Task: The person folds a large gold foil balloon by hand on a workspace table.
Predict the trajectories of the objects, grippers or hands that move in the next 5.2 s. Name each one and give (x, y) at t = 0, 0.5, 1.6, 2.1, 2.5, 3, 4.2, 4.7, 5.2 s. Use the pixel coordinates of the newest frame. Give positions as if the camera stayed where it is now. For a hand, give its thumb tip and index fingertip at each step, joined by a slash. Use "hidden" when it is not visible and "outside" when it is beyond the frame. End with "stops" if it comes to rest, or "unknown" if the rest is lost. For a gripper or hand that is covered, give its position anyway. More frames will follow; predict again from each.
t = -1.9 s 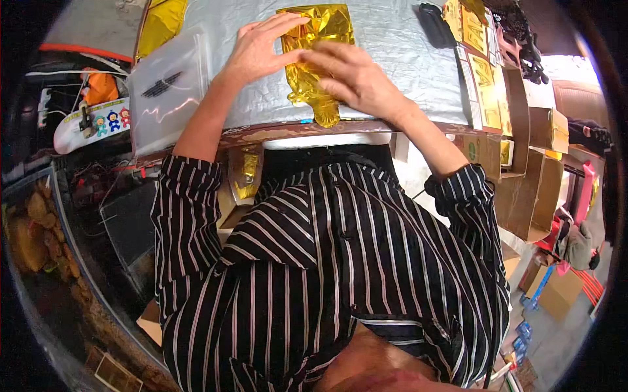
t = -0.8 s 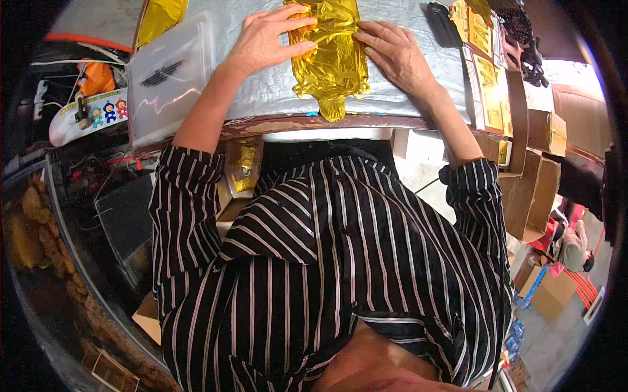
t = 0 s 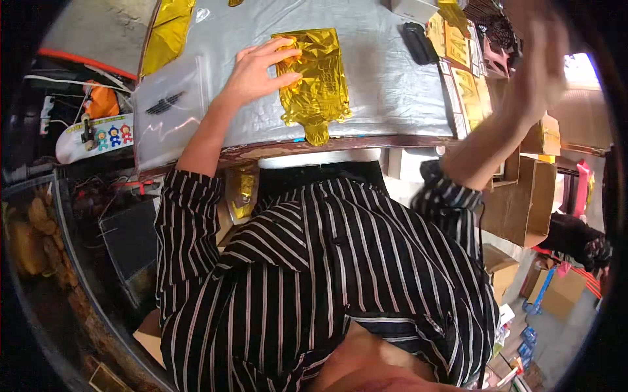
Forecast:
gold foil balloon: (313, 80) (308, 79) (306, 82) (305, 82) (306, 82) (308, 83) (309, 83) (306, 69) (308, 62)
left hand: (293, 76)/(296, 51) (290, 79)/(291, 53) (290, 78)/(291, 52) (293, 76)/(284, 28) (291, 77)/(286, 35) (290, 78)/(289, 47) (270, 59)/(291, 42) (273, 27)/(278, 21) (263, 27)/(259, 20)
right hand: (454, 35)/(460, 16) (375, 32)/(361, 20) (343, 72)/(327, 63) (343, 77)/(327, 66) (347, 64)/(330, 42) (342, 70)/(325, 54) (342, 41)/(319, 29) (333, 39)/(325, 24) (326, 25)/(337, 11)

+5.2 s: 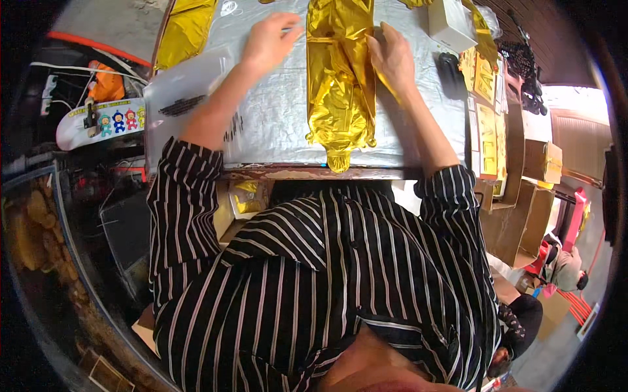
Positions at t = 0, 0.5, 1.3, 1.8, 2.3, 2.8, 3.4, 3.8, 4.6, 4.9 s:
left hand: (298, 28)/(294, 18) (321, 51)/(320, 35) (321, 51)/(321, 30) (320, 52)/(321, 22) (318, 51)/(316, 18) (315, 43)/(317, 17) (339, 17)/(343, 11) (361, 40)/(351, 20) stops
right hand: (367, 38)/(380, 25) (339, 53)/(348, 32) (326, 60)/(337, 33) (321, 60)/(328, 33) (321, 62)/(323, 36) (320, 62)/(322, 35) (319, 62)/(326, 34) (370, 32)/(376, 33) (368, 4)/(386, 6) (366, 22)/(381, 26)

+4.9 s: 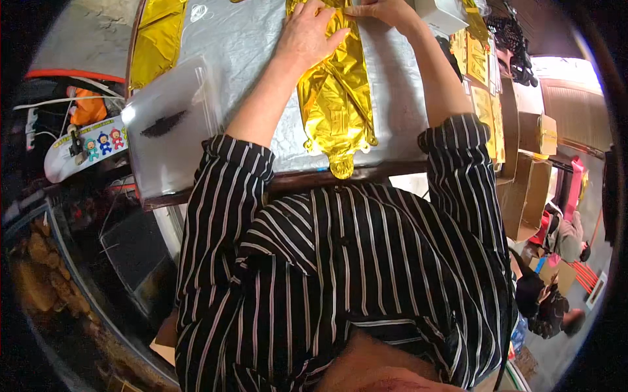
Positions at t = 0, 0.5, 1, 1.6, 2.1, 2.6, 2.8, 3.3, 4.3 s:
left hand: (349, 31)/(338, 10) (350, 28)/(338, 8) (353, 28)/(339, 8) (327, 17)/(333, 9) (293, 2)/outside (289, 20)/(290, 10) (301, 26)/(305, 14) (301, 32)/(309, 21) (289, 52)/(312, 32)
right hand: (349, 9)/(365, 12) (362, 81)/(385, 53) (370, 52)/(371, 42) (346, 54)/(336, 38) (351, 27)/(346, 17) (350, 27)/(348, 17) (350, 28)/(349, 19) (338, 44)/(350, 17) (339, 76)/(353, 14)

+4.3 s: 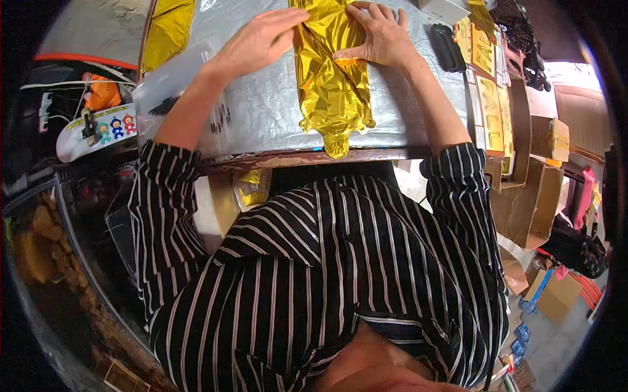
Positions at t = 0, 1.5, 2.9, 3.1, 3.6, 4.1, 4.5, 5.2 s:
gold foil balloon: (332, 59) (333, 56) (325, 11) (324, 11) (319, 5) stops
left hand: (289, 38)/(311, 19) (296, 52)/(335, 43) (302, 29)/(290, 29) (299, 29)/(289, 28) (297, 32)/(286, 32) (296, 30)/(281, 35) (298, 31)/(300, 3) (297, 33)/(301, 11)
right hand: (339, 61)/(352, 4) (338, 61)/(349, 5) (351, 27)/(352, 28) (350, 27)/(355, 28) (354, 24)/(361, 28) (353, 26)/(359, 26) (356, 25)/(350, 2) (312, 5)/outside

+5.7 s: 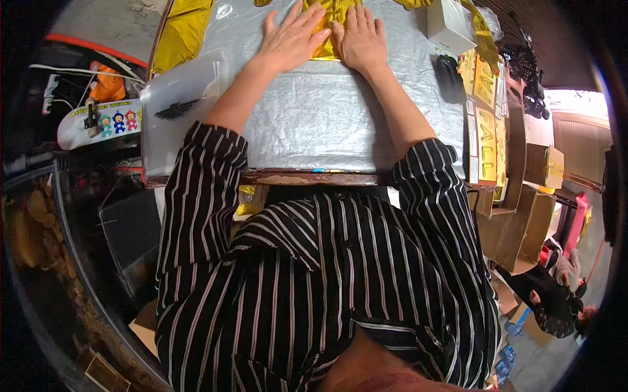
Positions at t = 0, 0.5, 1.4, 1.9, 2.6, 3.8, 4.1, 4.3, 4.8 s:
gold foil balloon: (330, 26) (333, 25) (347, 26) (348, 15) (344, 103) (345, 101) (344, 98) (346, 83) (344, 74)
left hand: (322, 33)/(322, 10) (319, 30)/(315, 4) (341, 37)/(328, 7) (336, 12)/outside (307, 95)/(317, 81) (311, 108)/(324, 100) (310, 109)/(323, 102) (313, 108)/(320, 99) (320, 99)/(308, 94)
right hand: (331, 24)/(352, 4) (335, 24)/(357, 5) (361, 12)/(371, 16) (377, 1)/(373, 4) (380, 106)/(375, 95) (381, 107)/(379, 98) (381, 106)/(377, 96) (380, 105)/(379, 97) (373, 102)/(378, 100)

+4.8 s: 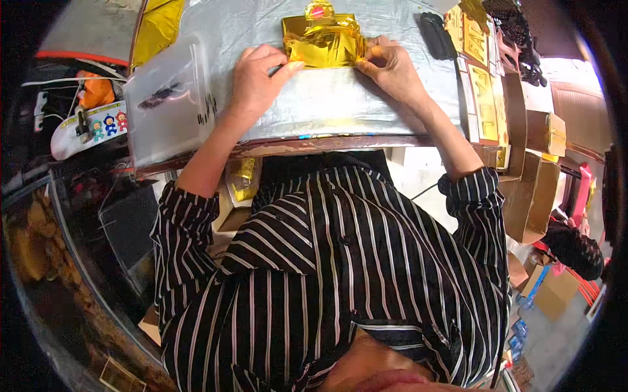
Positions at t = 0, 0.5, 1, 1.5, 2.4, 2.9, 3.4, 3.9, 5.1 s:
left hand: (299, 68)/(286, 65) (296, 68)/(283, 66) (295, 67)/(281, 67) (297, 67)/(286, 66) (303, 67)/(281, 64) (303, 65)/(281, 58) (328, 105)/(335, 55) (330, 102)/(335, 90) (321, 77)/(303, 80)
right hand: (356, 65)/(362, 63) (356, 65)/(358, 60) (357, 61)/(360, 61) (351, 61)/(360, 62) (358, 56)/(367, 56) (358, 69)/(362, 61) (353, 76)/(346, 62) (352, 79)/(350, 66) (348, 74)/(355, 73)

